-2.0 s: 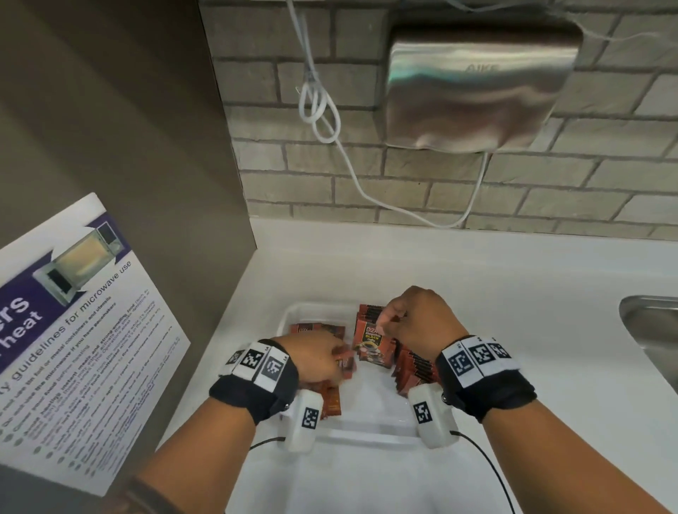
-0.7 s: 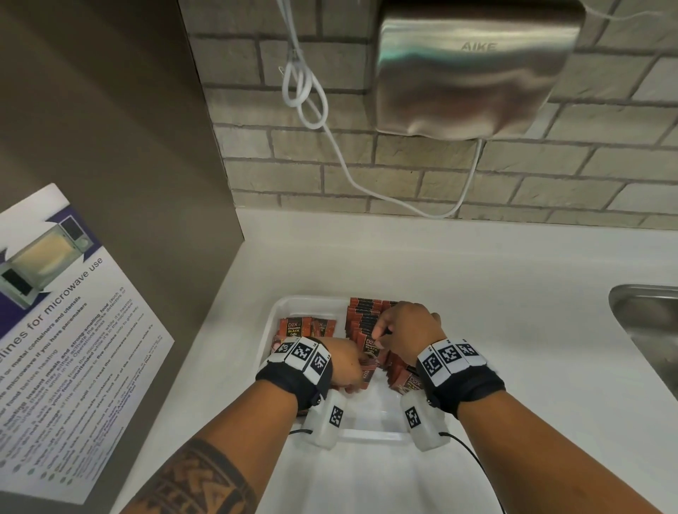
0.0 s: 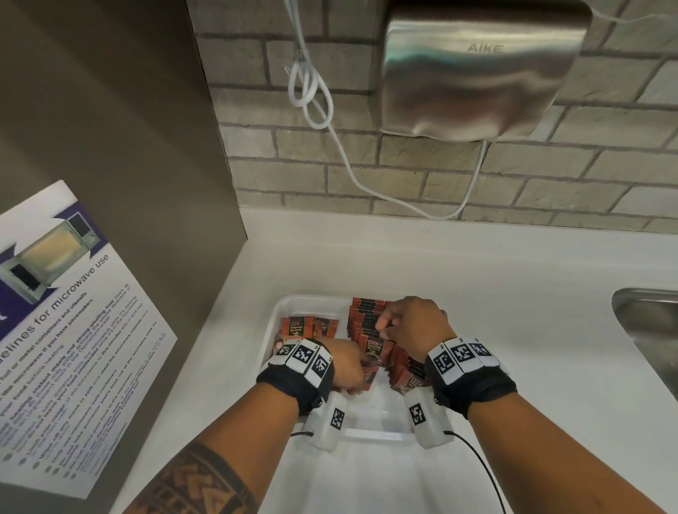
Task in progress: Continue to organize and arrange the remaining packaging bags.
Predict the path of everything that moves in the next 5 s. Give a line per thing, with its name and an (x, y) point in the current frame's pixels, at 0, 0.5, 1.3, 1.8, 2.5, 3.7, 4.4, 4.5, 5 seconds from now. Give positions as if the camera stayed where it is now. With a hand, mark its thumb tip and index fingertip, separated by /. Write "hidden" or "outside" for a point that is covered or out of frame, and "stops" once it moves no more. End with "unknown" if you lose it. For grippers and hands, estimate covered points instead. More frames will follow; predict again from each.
small stack of orange sachets: (368, 376) (345, 310) (363, 372) (368, 371) (362, 352) (357, 373) (366, 374) (365, 373) (352, 346)
orange and black coffee sachet: hidden (361, 317) (370, 345) (372, 346) (379, 351) hidden hidden hidden hidden
left hand: (360, 385)/(365, 373) (379, 333)/(381, 315) (368, 382)/(359, 379) (373, 380)/(363, 377) (359, 365)/(359, 363) (362, 384)/(350, 381) (369, 385)/(359, 383) (369, 384)/(359, 384) (359, 367)/(362, 366)
right hand: (386, 329)/(378, 330) (372, 313)/(374, 308) (376, 337)/(374, 340) (380, 344)/(378, 341) (388, 328)/(384, 327) (381, 340)/(375, 347) (377, 344)/(379, 345) (377, 341)/(377, 341) (382, 334)/(379, 334)

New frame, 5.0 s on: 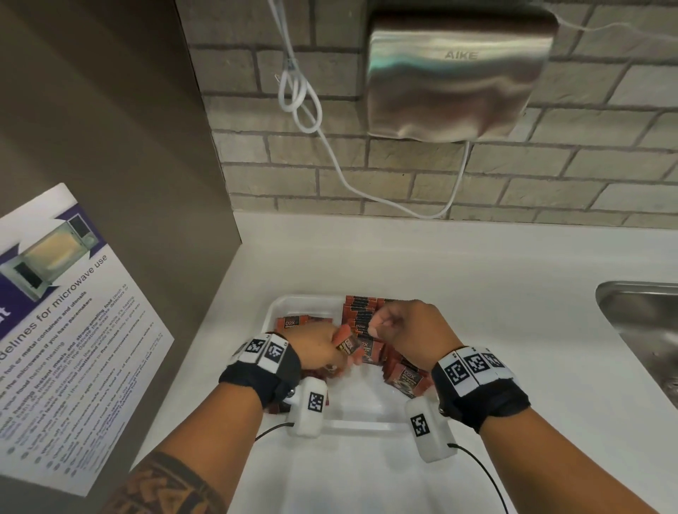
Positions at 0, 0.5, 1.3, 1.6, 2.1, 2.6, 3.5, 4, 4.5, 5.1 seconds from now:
small stack of orange sachets: (345, 341) (335, 324) (360, 375) (361, 372) (356, 357) (347, 331) (332, 356) (362, 380) (363, 378) (353, 352)
orange and black coffee sachet: hidden (358, 329) (365, 347) (364, 347) (370, 351) hidden hidden hidden hidden hidden
orange and black coffee sachet: hidden hidden hidden hidden hidden (362, 337) (364, 355) (363, 353) (364, 352) hidden
left hand: (353, 361)/(356, 360) (359, 344)/(362, 331) (363, 388)/(350, 388) (364, 385)/(352, 385) (357, 376)/(358, 374) (372, 360)/(370, 345) (323, 367)/(316, 368) (362, 394)/(353, 388) (365, 390)/(352, 392) (357, 376)/(368, 374)
right hand: (374, 328)/(372, 328) (377, 316)/(374, 317) (379, 339)/(375, 343) (379, 342)/(375, 344) (378, 332)/(374, 332) (375, 331)/(376, 331) (376, 338)/(374, 344) (375, 343)/(372, 347) (376, 347)/(372, 345) (386, 338)/(380, 339)

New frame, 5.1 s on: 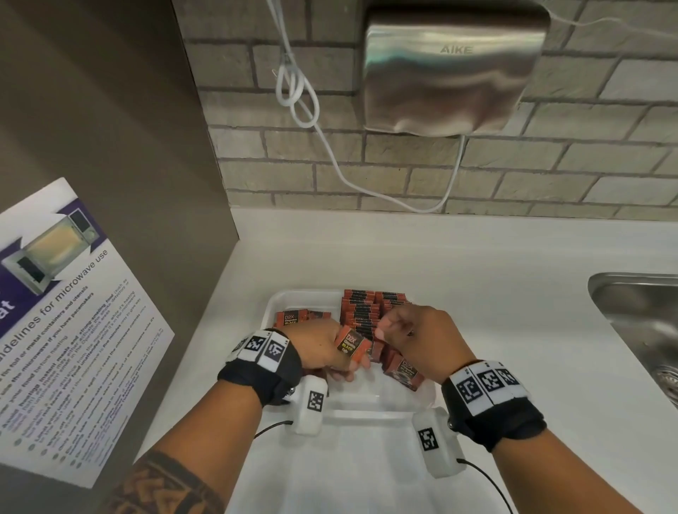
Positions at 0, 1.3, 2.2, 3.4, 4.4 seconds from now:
left hand: (357, 367)/(367, 365) (357, 383)/(354, 381) (370, 377)/(374, 363) (276, 368)/(292, 334) (274, 345)/(279, 341)
right hand: (385, 330)/(379, 331) (379, 339)/(375, 346) (377, 344)/(379, 340) (294, 368)/(313, 344) (295, 376)/(302, 370)

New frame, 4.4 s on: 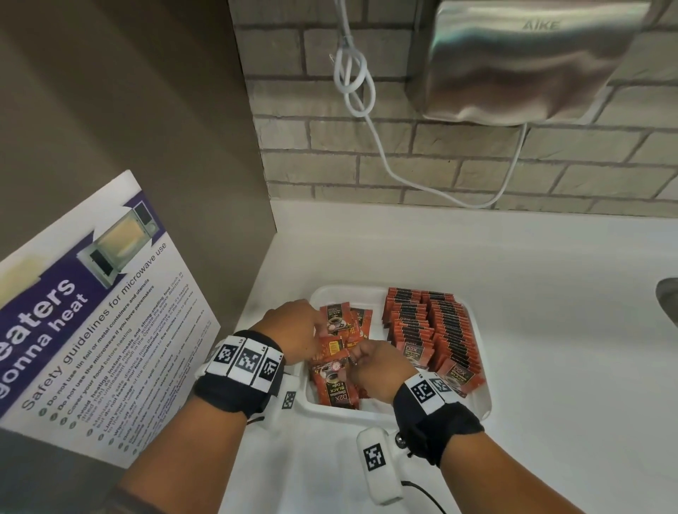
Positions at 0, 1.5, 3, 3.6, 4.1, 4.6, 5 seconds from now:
handful of orange sachets: (337, 337) (422, 297) (399, 268) (396, 280) (404, 277) (414, 285) (407, 278)
left hand: (321, 342)/(325, 338) (411, 287)/(409, 269) (400, 275)/(393, 247) (383, 253)/(387, 252) (386, 258)/(397, 255) (414, 282)/(409, 262) (405, 281)/(400, 245)
right hand: (342, 375)/(349, 370) (455, 306)/(457, 278) (432, 272)/(439, 246) (421, 281)/(423, 274) (436, 287)/(427, 278) (404, 306)/(411, 267) (411, 280)/(417, 256)

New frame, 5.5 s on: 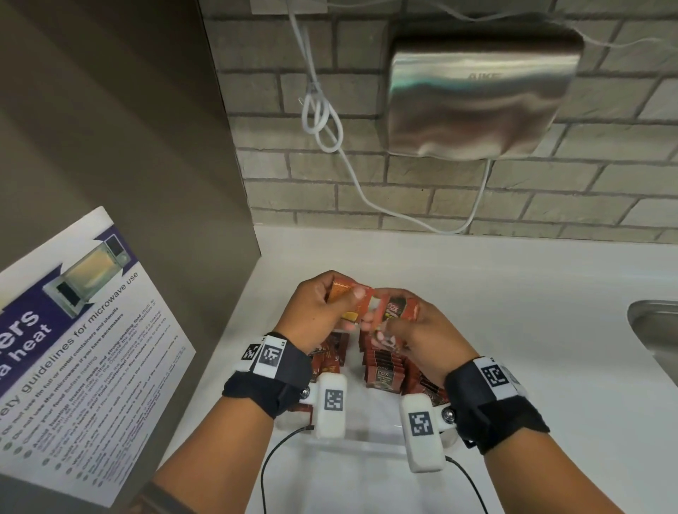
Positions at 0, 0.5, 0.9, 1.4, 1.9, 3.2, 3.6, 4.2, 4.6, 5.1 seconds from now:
handful of orange sachets: (372, 307) (379, 304) (374, 311) (386, 325) (389, 343) (381, 310) (375, 330) (334, 374) (378, 400) (381, 400)
orange and black coffee sachet: hidden hidden hidden hidden hidden hidden (391, 332) (385, 380) stops
left hand: (363, 293)/(360, 290) (353, 309)/(360, 277) (350, 296)/(359, 288) (376, 308)/(390, 285) (389, 320)/(413, 300) (400, 305)/(411, 293) (406, 352)/(405, 325) (359, 392)/(337, 383) (391, 428)/(372, 410) (392, 425)/(377, 408)
right hand: (378, 328)/(373, 298) (379, 311)/(383, 288) (389, 291)/(381, 290) (360, 341)/(358, 331) (366, 346)/(356, 334) (398, 317)/(406, 291) (410, 325)/(407, 323) (399, 369)/(399, 372) (392, 373)/(391, 376) (395, 379)/(394, 374)

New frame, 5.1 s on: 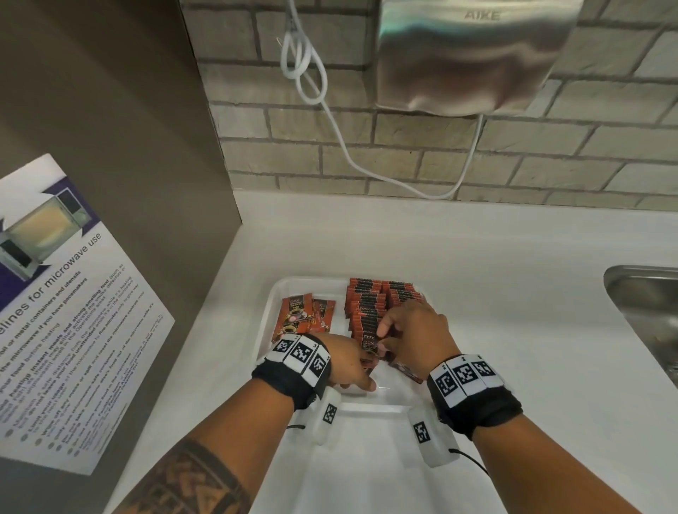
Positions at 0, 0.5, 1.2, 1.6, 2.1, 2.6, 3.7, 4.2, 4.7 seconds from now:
handful of orange sachets: (367, 364) (357, 346) (346, 358) (366, 366) (364, 365) (357, 328) (368, 373) stops
orange and black coffee sachet: hidden hidden hidden hidden hidden (367, 329) (372, 349) stops
left hand: (378, 387)/(362, 371) (363, 367)/(360, 364) (357, 377)/(333, 383) (376, 384)/(356, 381) (375, 384)/(357, 383) (382, 354)/(374, 347) (376, 384)/(353, 381) (378, 387)/(352, 385) (377, 383)/(361, 381)
right hand: (381, 343)/(380, 337) (384, 336)/(384, 330) (387, 343)/(383, 348) (382, 350)/(381, 351) (386, 345)/(385, 335) (381, 324)/(381, 320) (378, 337)/(379, 342) (376, 338)/(377, 340) (419, 290)/(416, 295)

